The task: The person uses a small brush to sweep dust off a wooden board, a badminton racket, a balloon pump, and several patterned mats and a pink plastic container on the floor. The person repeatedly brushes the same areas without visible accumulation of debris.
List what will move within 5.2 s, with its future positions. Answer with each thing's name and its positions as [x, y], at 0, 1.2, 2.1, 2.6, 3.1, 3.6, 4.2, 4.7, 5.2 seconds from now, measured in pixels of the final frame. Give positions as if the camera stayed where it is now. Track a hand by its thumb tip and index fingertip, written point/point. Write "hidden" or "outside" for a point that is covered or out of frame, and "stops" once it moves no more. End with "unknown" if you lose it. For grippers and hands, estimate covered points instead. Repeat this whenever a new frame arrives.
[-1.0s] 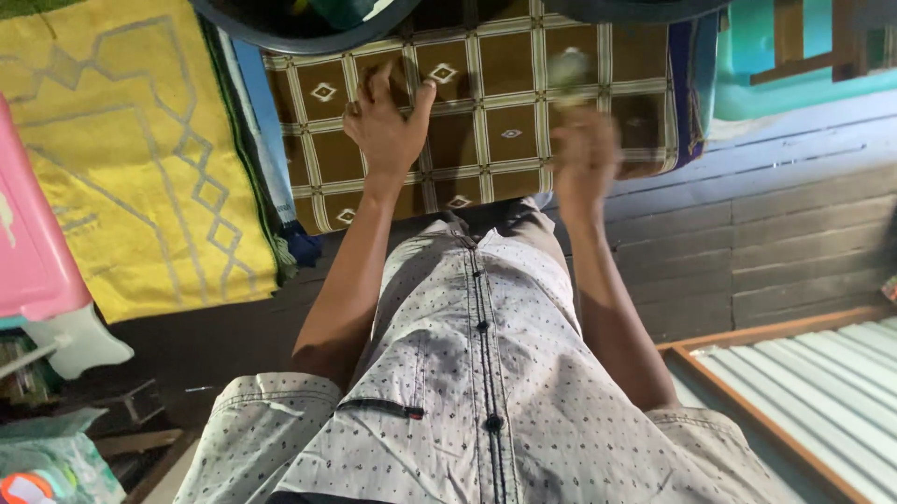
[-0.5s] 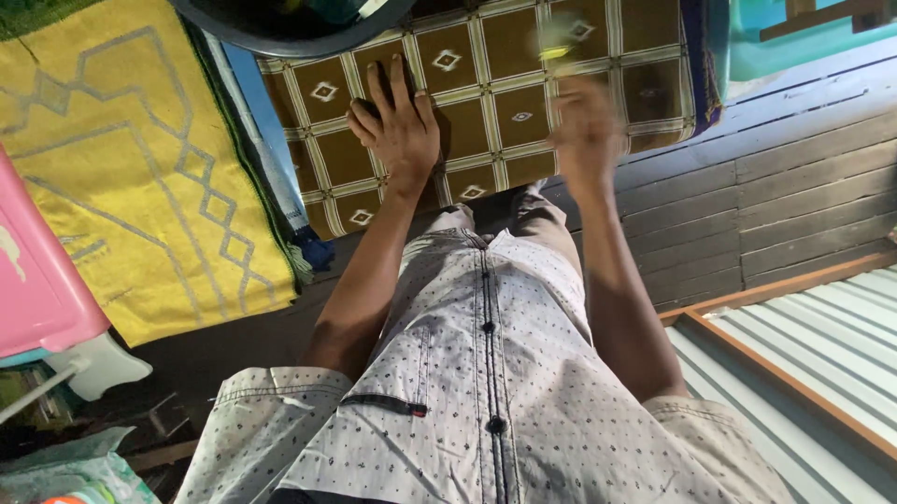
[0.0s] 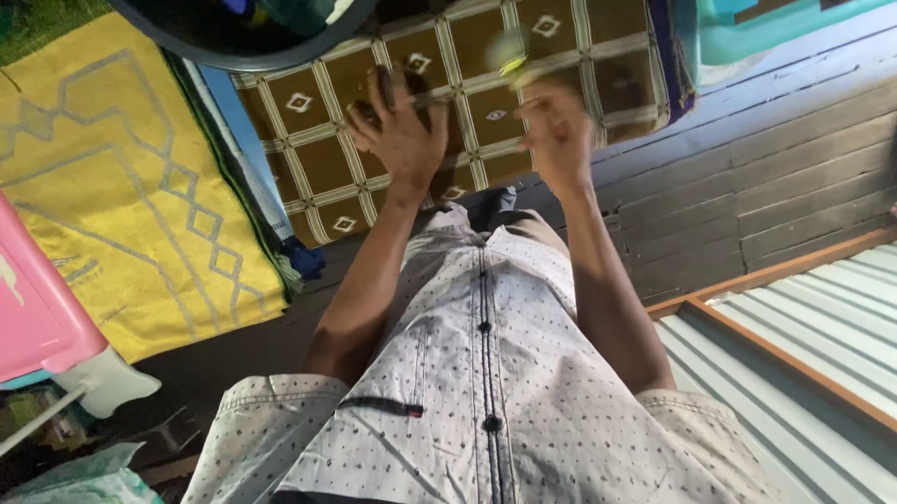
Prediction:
small brush with pale bristles: [517, 73] [700, 111] [547, 164] [422, 175] [435, 177] [487, 181] [381, 250] [231, 199] [155, 153]
left hand: [435, 101]/[394, 66] [455, 106]/[421, 73] [426, 128]/[407, 109] [301, 145]/[276, 123] [335, 145]/[306, 112] [337, 150]/[303, 118] [287, 183]/[253, 160] [140, 212]/[105, 189] [139, 215]/[107, 188]
right hand: [548, 105]/[544, 91] [671, 143]/[668, 126] [577, 175]/[570, 167] [449, 175]/[444, 171] [454, 193]/[447, 190] [496, 207]/[488, 199] [402, 249]/[394, 250] [227, 229]/[223, 219] [170, 176]/[165, 162]

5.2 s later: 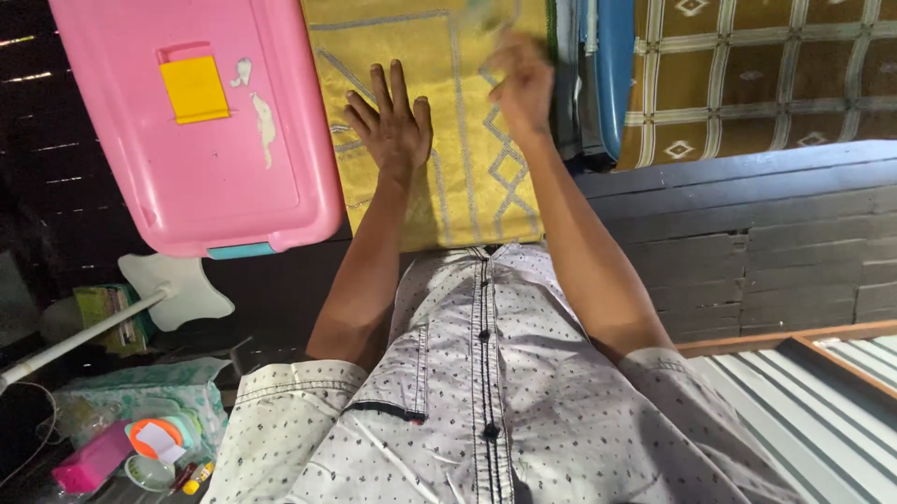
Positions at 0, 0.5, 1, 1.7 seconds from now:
small brush with pale bristles: [493, 25] [560, 111] [619, 186] [624, 185]
left hand: [421, 101]/[394, 65] [456, 92]/[417, 58] [541, 116]/[503, 82] [562, 141]/[532, 92]
right hand: [500, 54]/[493, 39] [561, 144]/[553, 129] [643, 188]/[628, 181] [661, 193]/[651, 180]

